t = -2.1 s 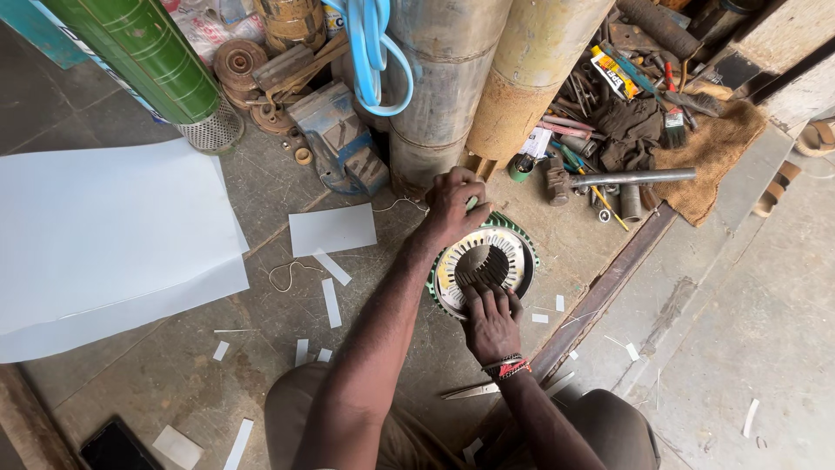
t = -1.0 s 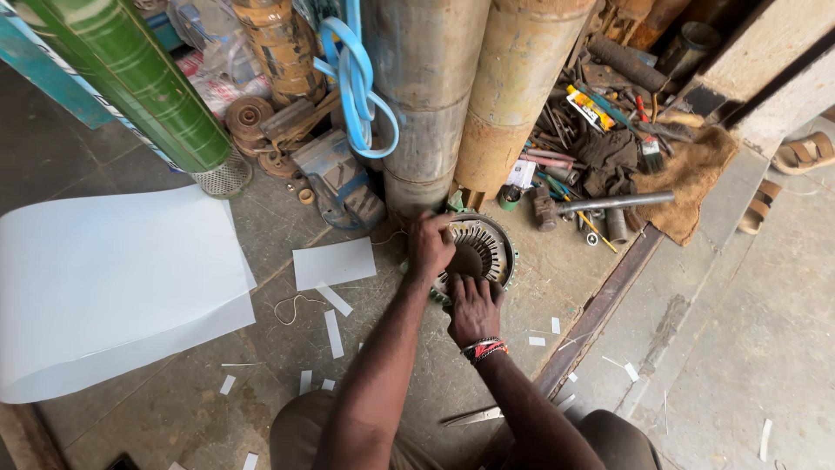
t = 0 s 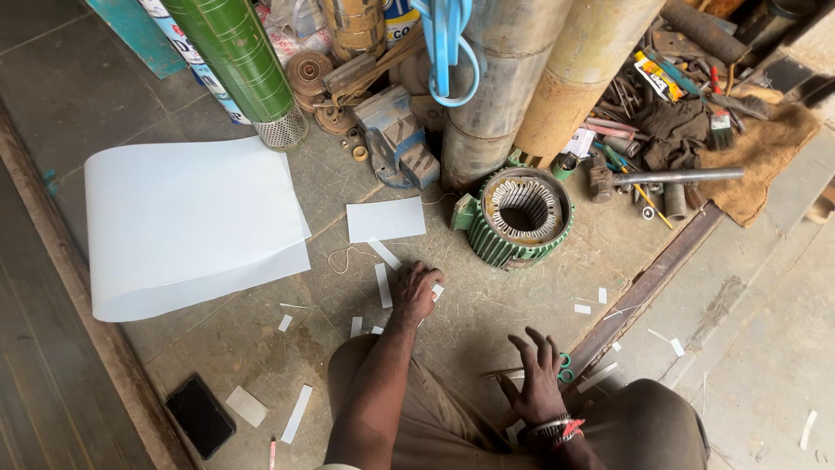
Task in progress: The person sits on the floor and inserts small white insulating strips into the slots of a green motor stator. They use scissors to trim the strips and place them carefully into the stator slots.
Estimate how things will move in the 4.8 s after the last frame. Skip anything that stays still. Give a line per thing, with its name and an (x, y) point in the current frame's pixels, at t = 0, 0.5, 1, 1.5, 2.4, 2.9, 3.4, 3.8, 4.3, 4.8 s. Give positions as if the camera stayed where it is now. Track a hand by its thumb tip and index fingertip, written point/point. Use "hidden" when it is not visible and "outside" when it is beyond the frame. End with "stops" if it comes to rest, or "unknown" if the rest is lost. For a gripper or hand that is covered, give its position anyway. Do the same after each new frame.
green motor stator: (519, 217) (519, 217) (519, 217) (519, 217) (519, 217) (519, 217) (521, 211) (523, 231) (499, 303) (499, 303)
white insulating strip: (437, 291) (459, 323) (518, 390) (544, 412) (538, 403) (545, 355) (548, 336) (556, 349) (569, 333) (539, 320)
left hand: (435, 294)/(442, 280) (461, 308)/(466, 297) (495, 394)/(508, 387) (504, 398)/(522, 401) (504, 389)/(518, 393) (505, 272)/(493, 243) (516, 230)/(471, 220) (513, 241)/(490, 227) (472, 343)/(447, 326) (566, 395)/(573, 386)
right hand: (500, 377)/(513, 334) (499, 370)/(508, 342) (528, 405)/(532, 400) (526, 420)/(529, 394) (520, 410)/(522, 387) (537, 358)/(541, 349) (544, 339)/(548, 334) (554, 354)/(560, 346) (567, 339)/(574, 330) (534, 324)/(539, 317)

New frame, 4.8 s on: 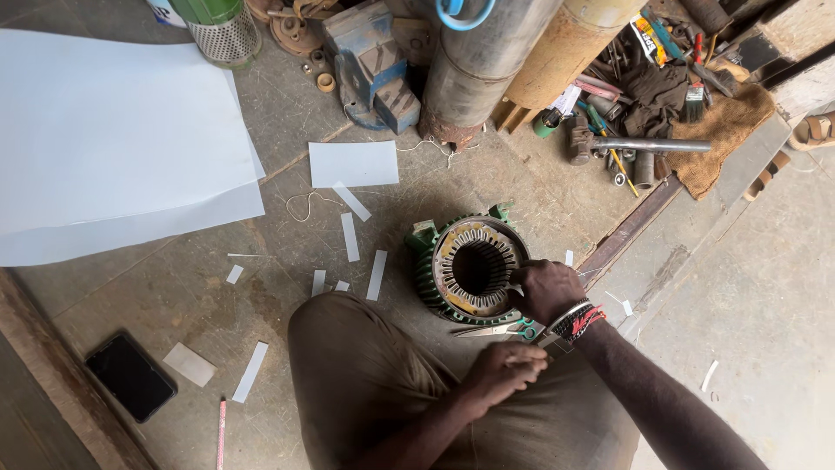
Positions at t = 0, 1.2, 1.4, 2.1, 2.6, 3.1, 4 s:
left hand: (534, 363)/(540, 353) (496, 276)/(497, 250) (490, 258)/(494, 245) (491, 278)/(492, 274) (489, 299)/(489, 295) (499, 278)/(487, 277) (503, 227)/(508, 248)

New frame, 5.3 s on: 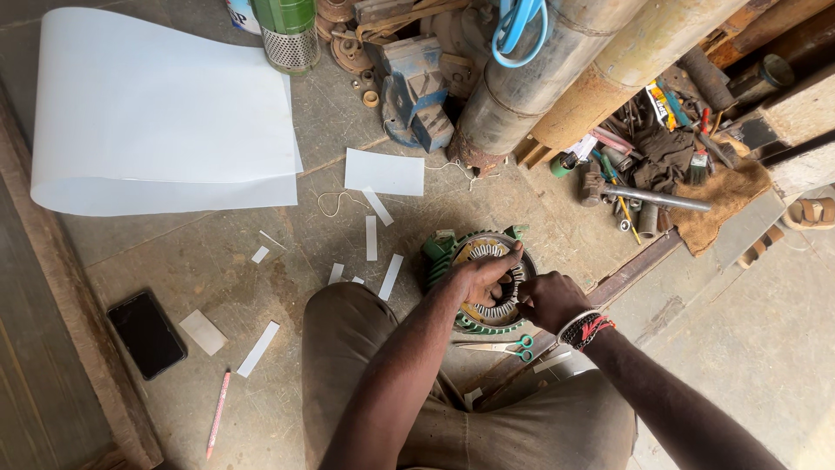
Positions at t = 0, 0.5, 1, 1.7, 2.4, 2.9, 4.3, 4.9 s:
left hand: (523, 241)/(513, 262) (519, 243)/(509, 265) (519, 243)/(511, 264) (507, 259)/(501, 274) (501, 302)/(510, 288) (511, 308)/(512, 296) (505, 304)/(508, 297) (503, 300)/(508, 299)
right hand: (519, 306)/(521, 303) (522, 310)/(521, 303) (518, 309)/(511, 298) (532, 320)/(523, 301) (514, 308)/(511, 298) (520, 310)/(514, 298) (525, 327)/(519, 300) (528, 330)/(515, 307)

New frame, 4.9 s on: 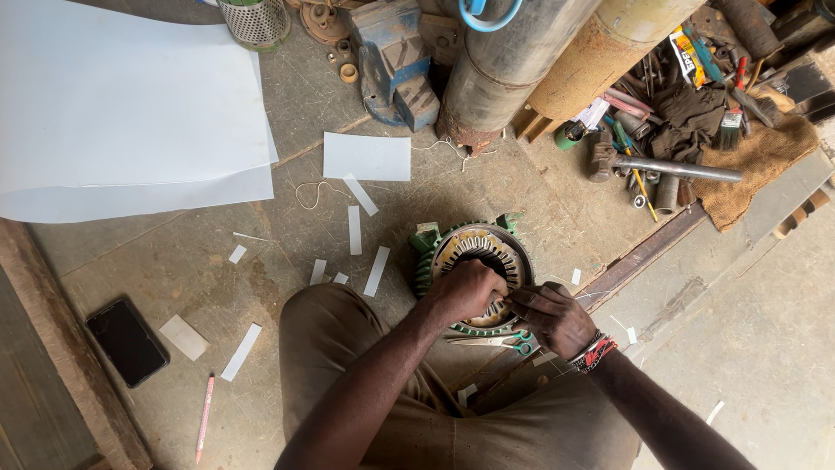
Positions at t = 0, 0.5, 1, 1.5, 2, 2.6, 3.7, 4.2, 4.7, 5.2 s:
green motor stator: (476, 277) (476, 277) (477, 273) (481, 280) (476, 283) (497, 299) (497, 299) (492, 293) (502, 295) (520, 304)
white insulating strip: (376, 270) (376, 270) (376, 270) (376, 270) (377, 273) (492, 382) (505, 405) (547, 376) (556, 348) (558, 316)
left hand: (497, 297)/(503, 296) (494, 292)/(503, 291) (447, 269)/(415, 251) (447, 246)/(442, 233) (387, 231)/(394, 226) (465, 370)/(480, 380) (471, 393)/(485, 392) (468, 349)/(452, 251) (527, 351)/(473, 284) (549, 334)/(556, 298)
right hand: (524, 331)/(508, 307) (517, 329)/(505, 304) (539, 251)/(546, 222) (527, 261)/(544, 248) (528, 269)/(547, 260) (491, 407)/(495, 358) (486, 412)/(490, 385) (541, 387)/(549, 371) (546, 346)/(553, 335) (554, 322)/(557, 308)

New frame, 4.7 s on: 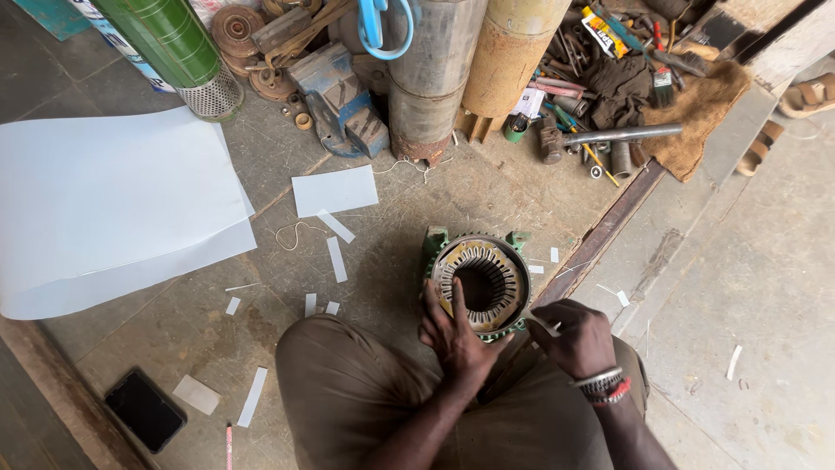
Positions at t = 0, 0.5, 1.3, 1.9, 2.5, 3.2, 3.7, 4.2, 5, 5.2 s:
white insulating strip: (539, 322) (538, 294) hidden hidden hidden hidden hidden hidden hidden hidden
left hand: (518, 335)/(451, 283) (530, 311)/(526, 275) (516, 291)/(515, 292) (512, 282)/(512, 253) (519, 291)/(516, 252) (515, 306)/(503, 244) (518, 298)/(489, 237) (524, 296)/(523, 292) (511, 232)/(510, 251) (508, 215)/(511, 244)
right hand: (532, 324)/(536, 312) (537, 301)/(538, 288) (532, 292)/(528, 289) (531, 288)/(530, 281) (524, 286)/(523, 281) (541, 296)/(532, 290) (545, 294)/(535, 290) (545, 290)/(538, 284) (542, 287)/(535, 287) (544, 286)/(530, 286)

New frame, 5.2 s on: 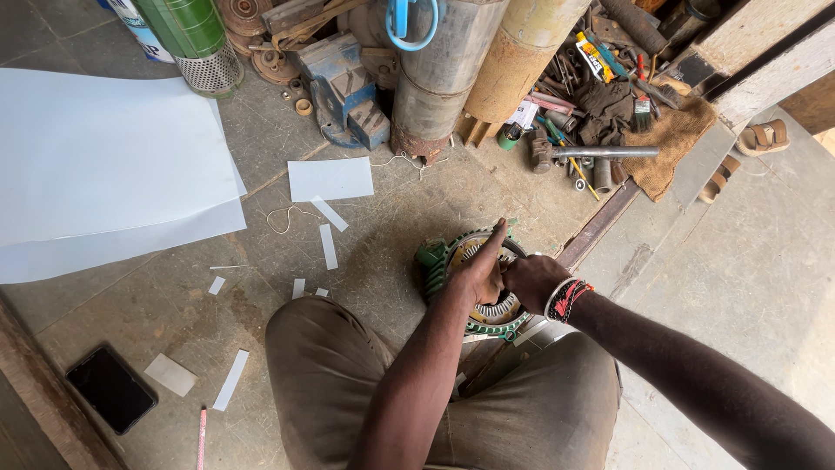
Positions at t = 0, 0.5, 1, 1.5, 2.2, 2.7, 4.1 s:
left hand: (500, 217)/(497, 247) (495, 220)/(493, 248) (499, 223)/(502, 258) (497, 225)/(499, 268) (513, 290)/(507, 283) (509, 298)/(503, 290) (506, 297)/(503, 291)
right hand: (528, 288)/(514, 288) (517, 291)/(514, 290) (519, 294)/(505, 287) (515, 297)/(512, 288) (528, 313)/(515, 289) stops

